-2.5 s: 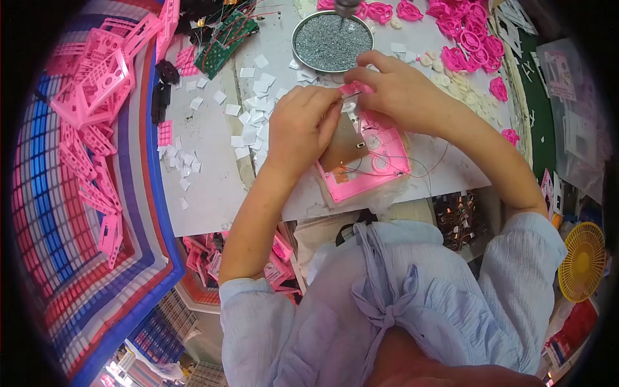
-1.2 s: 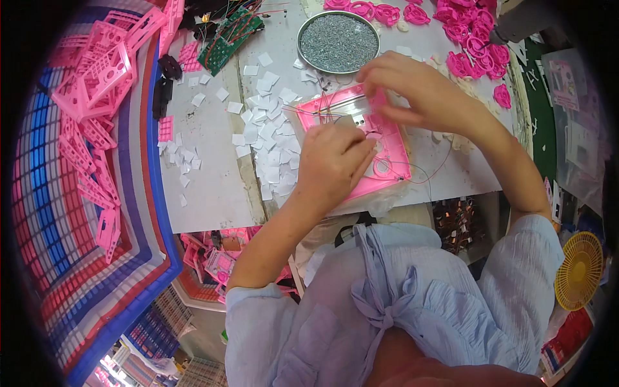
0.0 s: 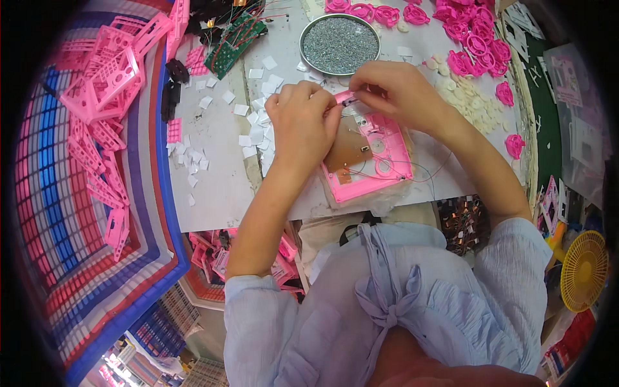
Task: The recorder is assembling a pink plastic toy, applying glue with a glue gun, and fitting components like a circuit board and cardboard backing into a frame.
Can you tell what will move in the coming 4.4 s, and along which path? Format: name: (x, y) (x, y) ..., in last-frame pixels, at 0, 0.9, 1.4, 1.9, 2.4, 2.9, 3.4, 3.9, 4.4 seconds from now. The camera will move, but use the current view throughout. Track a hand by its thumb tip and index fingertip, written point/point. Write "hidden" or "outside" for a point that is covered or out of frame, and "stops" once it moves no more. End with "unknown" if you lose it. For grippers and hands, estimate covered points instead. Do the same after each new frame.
left hand: (336, 112)/(332, 104) (355, 132)/(349, 121) (342, 103)/(336, 99) (335, 98)/(333, 93) (352, 111)/(352, 106) (355, 111)/(353, 110) (355, 116)/(353, 115) (353, 123)/(351, 119) (350, 110)/(341, 107)
right hand: (360, 96)/(358, 86) (368, 104)/(365, 94) (370, 130)/(372, 126) (366, 132)/(369, 129) (370, 137)/(378, 136) (370, 149)/(367, 135) (371, 151)/(372, 145) (378, 148)/(377, 144) (372, 127)/(371, 118)

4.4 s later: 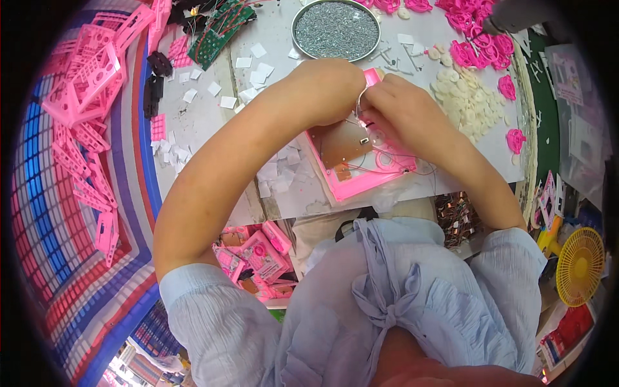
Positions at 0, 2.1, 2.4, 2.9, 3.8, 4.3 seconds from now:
pink toy frame with brown circuit board: (358, 145) (360, 151) (358, 149) (341, 132) (336, 139) (336, 139)
left hand: (347, 100)/(337, 97) (329, 116)/(324, 112) (336, 121)/(334, 116) (333, 136)/(329, 125) (319, 131)/(321, 119) (322, 135)/(324, 128)
right hand: (371, 119)/(371, 109) (345, 111)/(342, 95) (345, 103)/(335, 76) outside (381, 138)/(380, 91) (367, 158)/(342, 121)

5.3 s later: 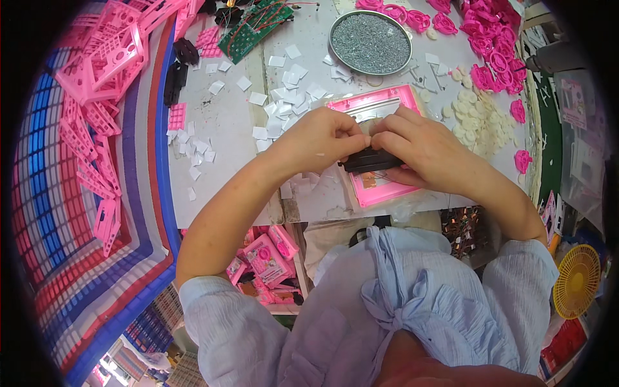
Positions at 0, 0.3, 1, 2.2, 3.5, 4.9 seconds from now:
black plastic roller mechanism: (371, 160) (371, 163) (384, 154) (384, 154) (368, 160) (375, 102)
grey electric screwdriver: (556, 53) (556, 53) hidden (544, 111) (494, 158) hidden
left hand: (364, 145)/(357, 149) (364, 148)/(356, 152) (355, 43)/(347, 39) (377, 163)/(376, 156) (374, 178)/(361, 149) (350, 144)/(323, 110)
right hand: (397, 172)/(382, 146) (395, 169)/(382, 150) (529, 57)/(538, 27) (500, 132)/(482, 65) (389, 172)/(397, 141) (385, 87)/(387, 85)

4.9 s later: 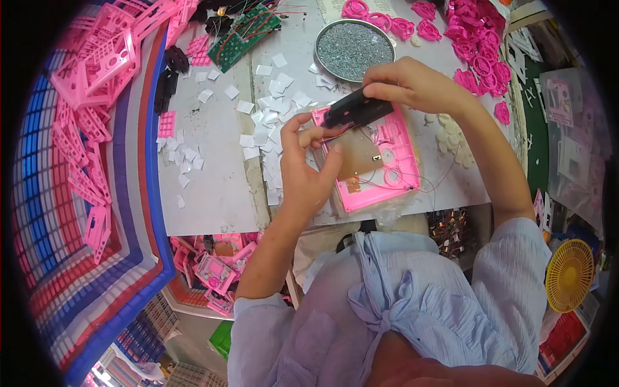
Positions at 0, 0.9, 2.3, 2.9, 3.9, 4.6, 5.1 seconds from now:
pink toy frame with brown circuit board: (368, 157) (369, 159) (374, 148) (374, 148) (375, 154) (358, 148) (263, 274)
black plastic roller mechanism: (358, 108) (346, 113) (364, 107) (364, 107) (368, 107) (328, 114) hidden
grey electric screwdriver: hidden hidden (490, 12) (501, 30) (484, 38) outside outside
left hand: (334, 150)/(308, 117) (342, 155)/(338, 122) (352, 57)/(345, 56) (364, 72)/(364, 68) (369, 123)/(359, 108) (327, 128)/(318, 111) (271, 261)/(266, 244)
right hand: (368, 94)/(370, 92) (377, 117)/(361, 98) (475, 10)/outside (439, 32)/outside (393, 58)/(400, 42) (402, 10)/(393, 4) (440, 45)/(437, 40)

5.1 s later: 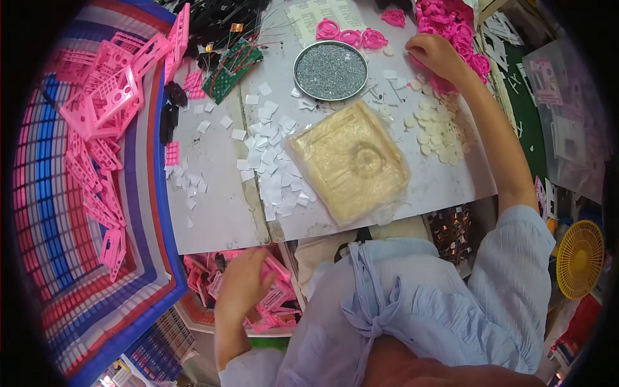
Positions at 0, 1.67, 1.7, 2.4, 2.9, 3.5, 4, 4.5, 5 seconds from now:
pink toy frame with keypad holes: hidden (100, 107) (99, 105) (386, 217) (337, 161) (326, 149) (338, 144) (327, 146) (325, 149)
printed Hello Kitty card: hidden hidden hidden (526, 53) (499, 48) (503, 99) (364, 189) (335, 169) (359, 168)
pink plastic dial ring: (421, 58) (369, 160) stops
left hand: (273, 274)/(267, 258) (95, 122)/(86, 127) (99, 120)/(90, 126) (330, 222)/(321, 177) (305, 191)/(302, 166) (284, 183)/(282, 145) (315, 195)/(299, 157) (306, 187)/(226, 162) (322, 191)/(250, 151)
right hand: (412, 49)/(409, 45) (431, 143)/(431, 139) (430, 143)/(429, 138) (403, 223)/(383, 214) (498, 71)/(492, 48) (526, 100)/(524, 74) (388, 160)/(373, 103) (361, 152)/(345, 132) (361, 158)/(340, 143)

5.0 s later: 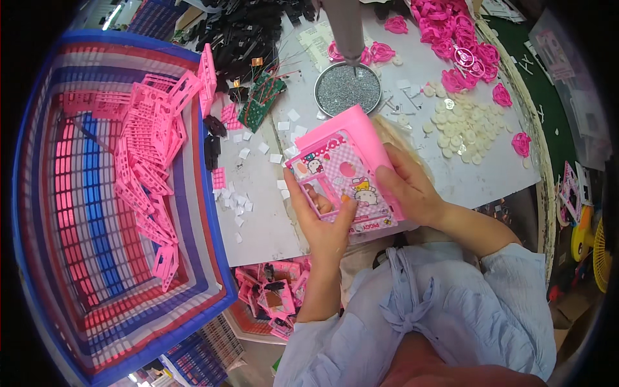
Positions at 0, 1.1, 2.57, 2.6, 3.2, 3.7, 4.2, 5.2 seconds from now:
pink toy frame with keypad holes: (348, 164) (336, 168) (343, 170) (343, 168) (377, 172) stops
printed Hello Kitty card: (343, 184) (337, 180) (331, 191) (332, 188) hidden hidden hidden hidden
left hand: (352, 202)/(285, 172) (294, 184)/(299, 174) (284, 176)/(295, 167) (285, 178)/(294, 168) (380, 236)/(379, 216) (372, 231)/(365, 215) (369, 232)/(365, 216) (387, 199)/(381, 179)
right hand: (376, 170)/(360, 158) (384, 213)/(365, 169) (402, 205)/(384, 173) (403, 200)/(384, 170) (412, 162)/(389, 143) (410, 170)/(387, 148) (441, 117)/(441, 112) (398, 169)/(397, 161)

